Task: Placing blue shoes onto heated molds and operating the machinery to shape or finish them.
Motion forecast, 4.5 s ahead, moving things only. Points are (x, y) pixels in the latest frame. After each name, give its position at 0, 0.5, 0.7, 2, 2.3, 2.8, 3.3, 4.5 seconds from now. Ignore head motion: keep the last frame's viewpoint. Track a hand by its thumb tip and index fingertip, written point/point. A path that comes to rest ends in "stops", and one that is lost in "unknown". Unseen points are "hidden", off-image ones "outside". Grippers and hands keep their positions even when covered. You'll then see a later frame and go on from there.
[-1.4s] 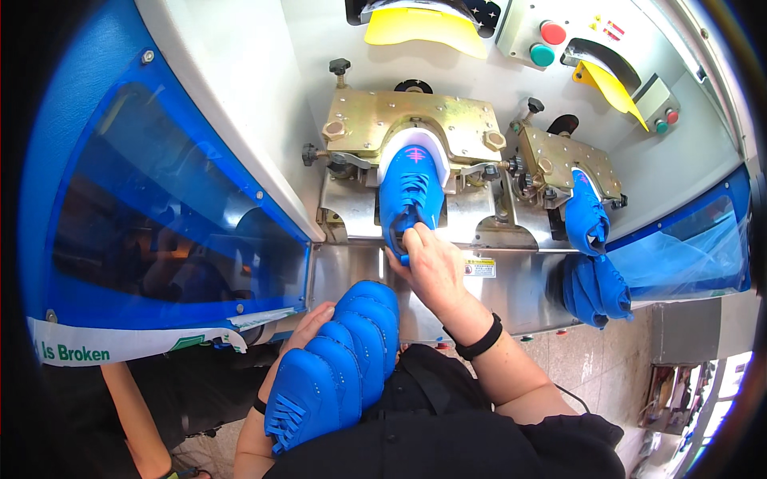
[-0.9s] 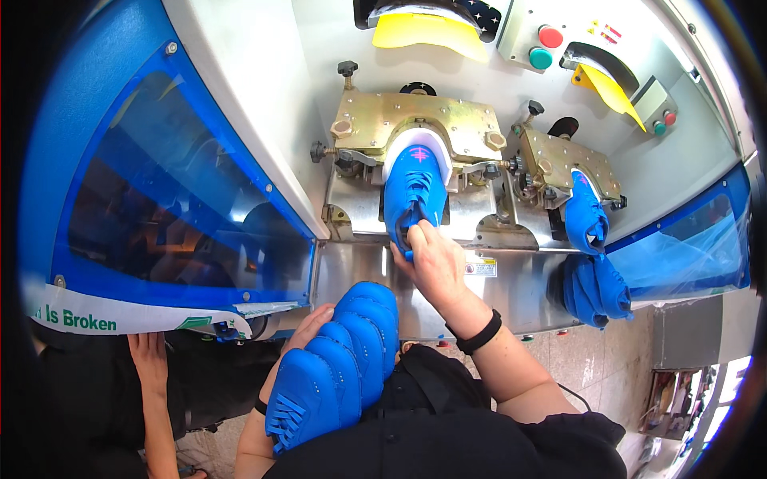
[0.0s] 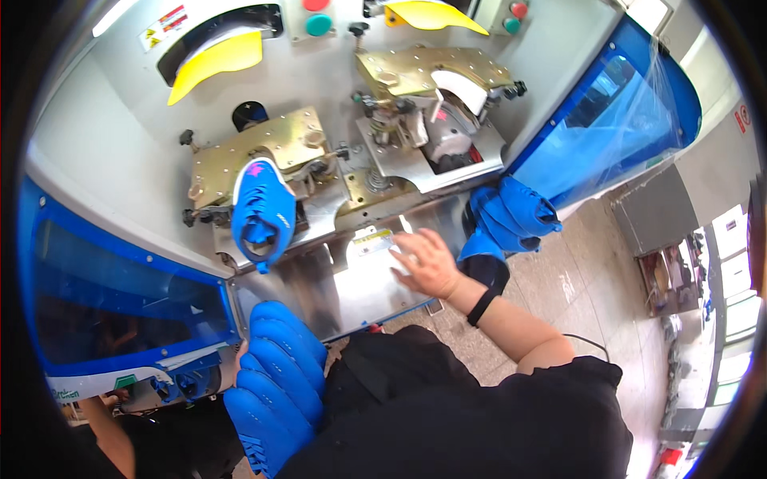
stack of blue shoe uppers: (276, 383) (435, 337) (478, 331) (510, 346) (556, 285) (584, 226) (584, 203) (572, 200)
blue laced shoe upper: (483, 257) (555, 234) (554, 254) (549, 238) (595, 192) (602, 188) (591, 181) (579, 183)
left hand: (327, 323)/(330, 309) (455, 294)/(464, 288) (483, 300)/(492, 297) (512, 278)/(501, 293) (555, 239)/(533, 258) (582, 186)/(563, 204) (581, 167)/(564, 180) (578, 179)/(567, 200)
right hand: (395, 269)/(391, 251) (440, 297)/(433, 278) (495, 273)/(479, 257) (508, 260)/(491, 230) (568, 230)/(565, 214) (568, 235)/(566, 221) (526, 258)/(540, 234) (513, 244)/(518, 244)

